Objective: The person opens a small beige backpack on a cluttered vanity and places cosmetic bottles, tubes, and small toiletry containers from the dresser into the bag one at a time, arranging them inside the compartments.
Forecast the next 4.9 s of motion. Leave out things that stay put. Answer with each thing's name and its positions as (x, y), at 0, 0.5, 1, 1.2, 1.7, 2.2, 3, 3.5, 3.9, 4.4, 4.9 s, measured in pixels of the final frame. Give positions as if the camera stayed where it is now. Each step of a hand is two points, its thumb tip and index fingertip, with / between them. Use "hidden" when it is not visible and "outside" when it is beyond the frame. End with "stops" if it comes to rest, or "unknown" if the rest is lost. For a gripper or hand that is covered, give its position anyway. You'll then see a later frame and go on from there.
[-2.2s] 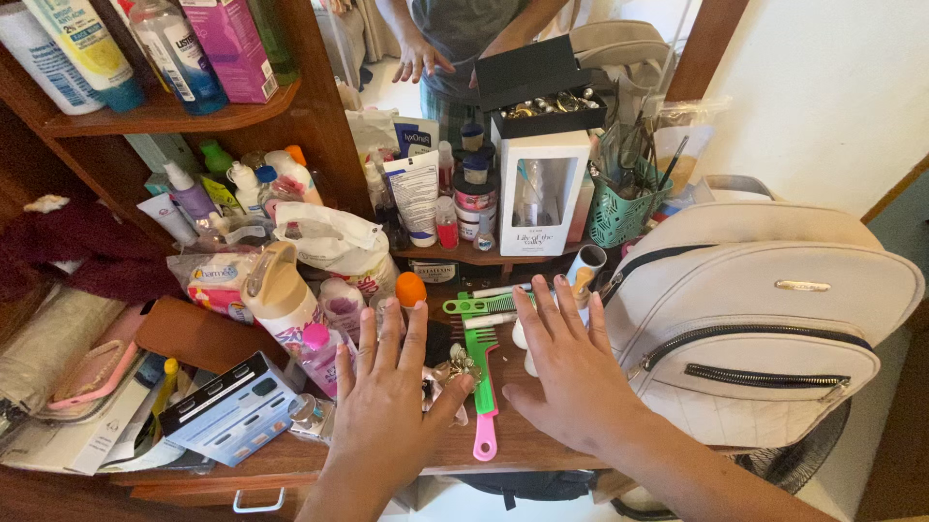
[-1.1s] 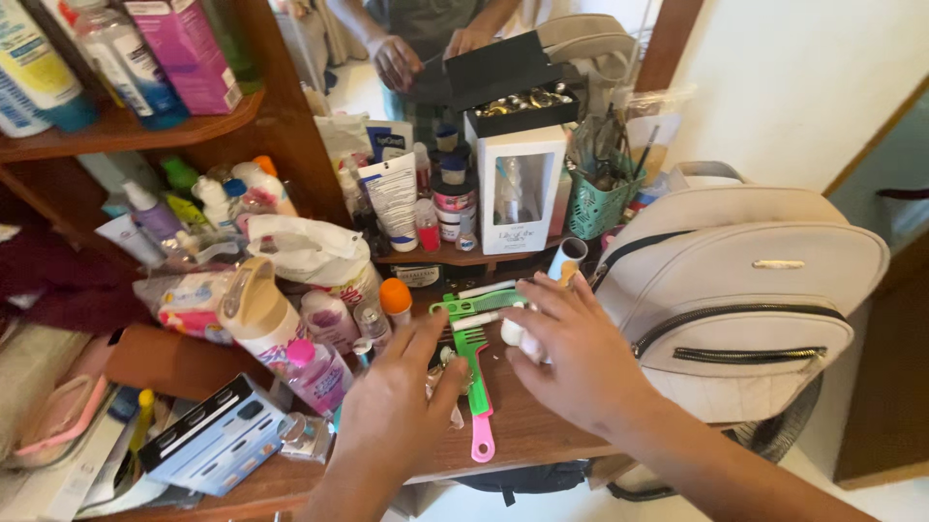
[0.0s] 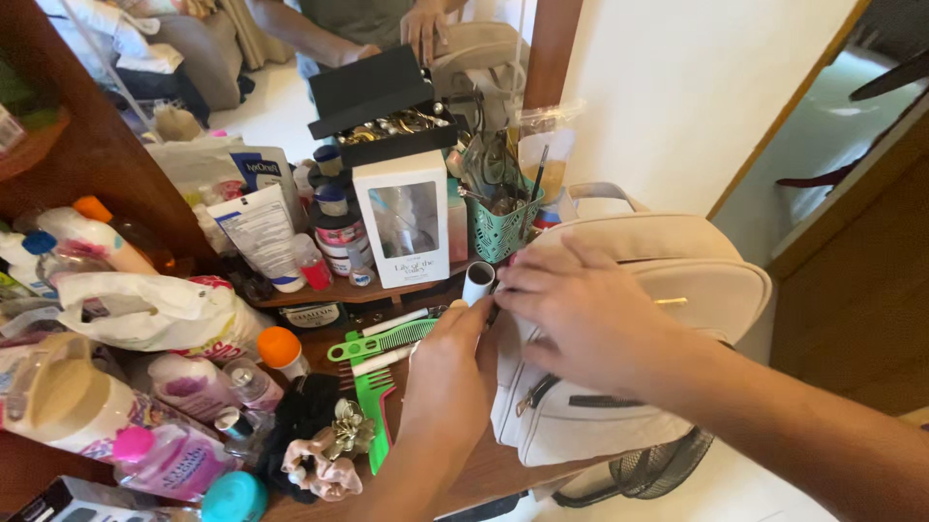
small beige backpack: (624, 341) (648, 307) (659, 304) (669, 300) (693, 307) (688, 322) (685, 344) (695, 348) (686, 334) (679, 314) (636, 304)
left hand: (481, 340)/(490, 300) (481, 354)/(478, 326) (491, 355)/(478, 343) (491, 346)/(477, 355) (579, 226)/(562, 241) (551, 336)/(516, 304) (593, 337)/(520, 309) (603, 344)/(532, 295) (591, 345)/(537, 302) (730, 289)/(717, 255) (718, 295)/(721, 274)
right hand: (534, 354)/(499, 296) (548, 328)/(520, 289) (567, 317)/(551, 276) (572, 312)/(555, 273) (588, 280)/(569, 231) (539, 313)/(531, 288) (571, 281)/(560, 278) (583, 298)/(594, 273) (684, 247)/(704, 248) (736, 236)/(723, 251) (739, 323)/(721, 340)

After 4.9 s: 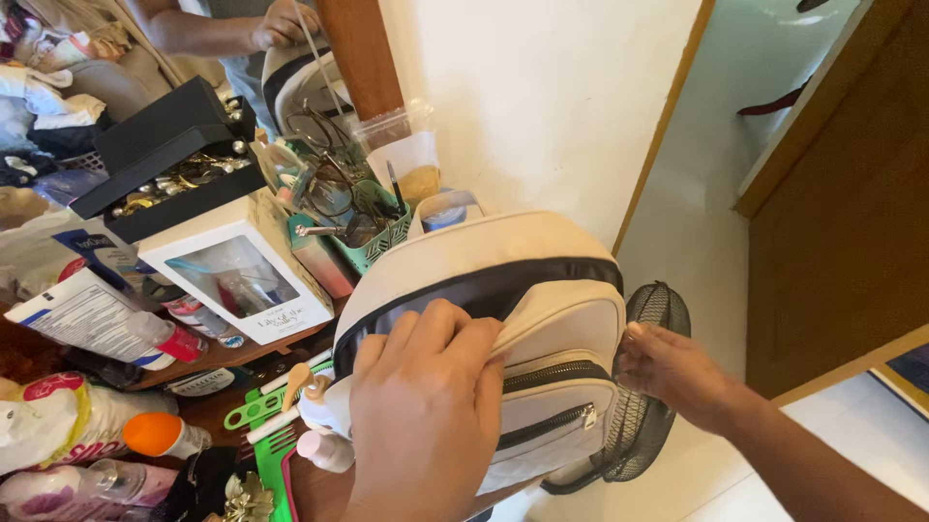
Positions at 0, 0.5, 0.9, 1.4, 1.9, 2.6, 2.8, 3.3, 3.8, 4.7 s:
small beige backpack: (486, 341) (492, 348) (498, 356) (499, 348) (494, 357) (496, 359) (498, 358) (499, 364) (493, 386) (501, 399)
left hand: (497, 360)/(497, 333) (514, 401)/(510, 363) (532, 452)/(522, 432) (552, 499)/(525, 459) (531, 318)/(508, 285) (543, 299)/(538, 290) (531, 308)/(531, 298) (453, 342)/(441, 327) (442, 351)/(431, 346) outside
right hand: (636, 327)/(622, 348) (536, 298)/(529, 308) (518, 368)/(479, 340) (487, 331)/(483, 315) (565, 283)/(596, 215) (548, 290)/(550, 226) (549, 292)/(547, 225) (557, 290)/(555, 222) (462, 363)/(460, 350) (437, 357)/(437, 346)

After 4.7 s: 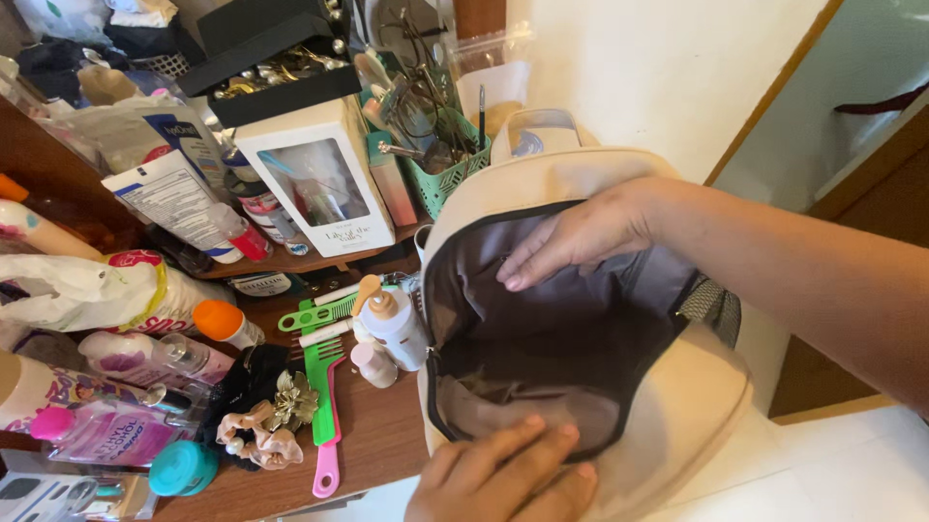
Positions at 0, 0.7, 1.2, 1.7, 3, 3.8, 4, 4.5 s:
small beige backpack: (573, 334) (579, 302) (575, 295) (572, 303) (576, 297) (566, 292) stops
left hand: (578, 491)/(580, 468) (575, 409)/(529, 319) (592, 448)/(547, 349) (576, 462)/(553, 388) (470, 224)/(463, 156) (466, 252)/(457, 186) (470, 251)/(457, 187) (470, 244)/(449, 182)
right hand: (512, 284)/(502, 280) (671, 395)/(611, 319) (674, 424)/(653, 370) (673, 458)/(646, 430) (531, 394)/(510, 405) (507, 272)/(499, 267) (503, 265)/(506, 277) (508, 257)/(506, 274)

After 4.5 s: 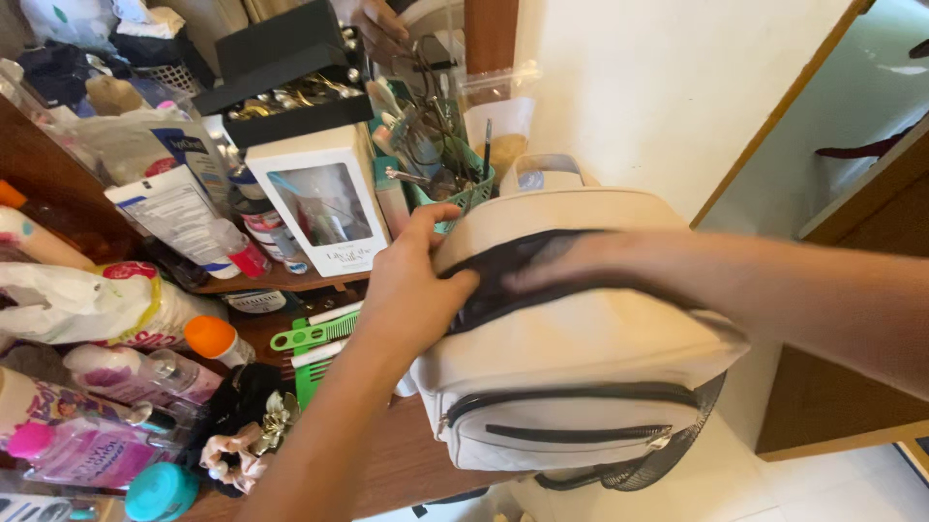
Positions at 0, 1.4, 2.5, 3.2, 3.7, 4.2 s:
small beige backpack: (569, 331) (193, 365) (193, 365) (562, 322) (550, 306) (545, 316)
beige tumbler with cartoon print: (51, 406) outside outside (356, 160) (443, 307) (458, 325)
left hand: (472, 276)/(453, 213) outside outside (320, 155)/(265, 72) (436, 348)/(434, 261) (424, 361)/(445, 288)
right hand: (509, 289)/(504, 304) outside (36, 297)/(117, 123) (486, 398)/(484, 367) (465, 407)/(476, 383) (460, 376)/(493, 351)

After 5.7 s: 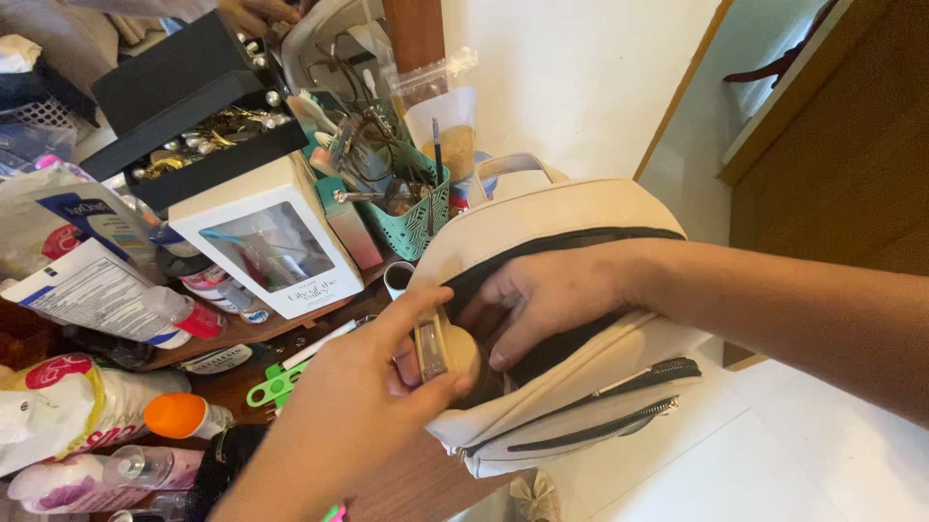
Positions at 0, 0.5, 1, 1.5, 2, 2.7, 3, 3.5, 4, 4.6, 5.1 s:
small beige backpack: (559, 322) (554, 324) (479, 391) outside outside outside outside outside (587, 301) (567, 313) (561, 320)
beige tumbler with cartoon print: (457, 362) (457, 362) (425, 334) stops
clear alcohol bottle with pink cap: hidden hidden outside outside outside outside outside (506, 221) (629, 282) (614, 299) (627, 301)
left hand: (456, 377)/(437, 300) (460, 372)/(450, 309) (365, 365)/(352, 320) outside outside outside outside (524, 261)/(490, 119) (633, 301)/(645, 248) (608, 314)/(638, 279) (633, 284)/(622, 294)
right hand: (494, 366)/(459, 348) (535, 382)/(603, 405) (391, 424)/(383, 377) outside outside outside outside (526, 264)/(500, 154) (695, 361)/(679, 319) (738, 413)/(721, 399) (745, 435)/(713, 420)

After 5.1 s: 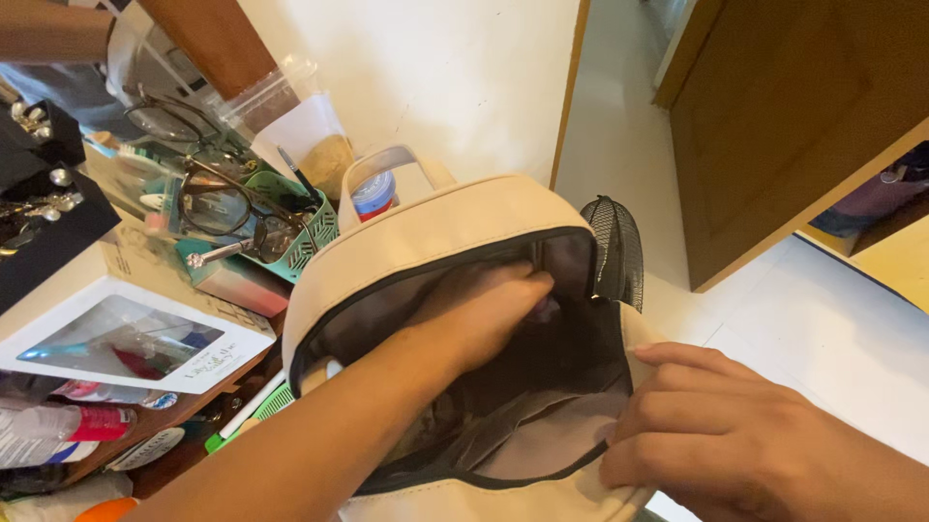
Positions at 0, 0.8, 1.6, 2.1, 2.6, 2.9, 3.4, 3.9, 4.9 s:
small beige backpack: (464, 355) (466, 355) (501, 349) (504, 339) (478, 343) (476, 352) (450, 349) (461, 366) (465, 370)
clear alcohol bottle with pink cap: (543, 306) (537, 298) (473, 382) (427, 427) (511, 447) (567, 395) (560, 363) (559, 399) hidden
left hand: (538, 294)/(534, 302) (530, 334)/(529, 297) (490, 412)/(444, 350) (432, 445)/(382, 368) (538, 488)/(512, 383) (575, 440)/(558, 375) (540, 405)/(549, 350) (566, 446)/(507, 466) (560, 415)/(584, 413)
right hand: (662, 483)/(622, 473) (643, 472)/(611, 465) (649, 361)/(627, 338) (558, 389)/(560, 375) (550, 356)/(546, 344) (556, 360)/(548, 347) (614, 407)/(589, 334) (644, 394)/(645, 377) (655, 439)/(602, 362)

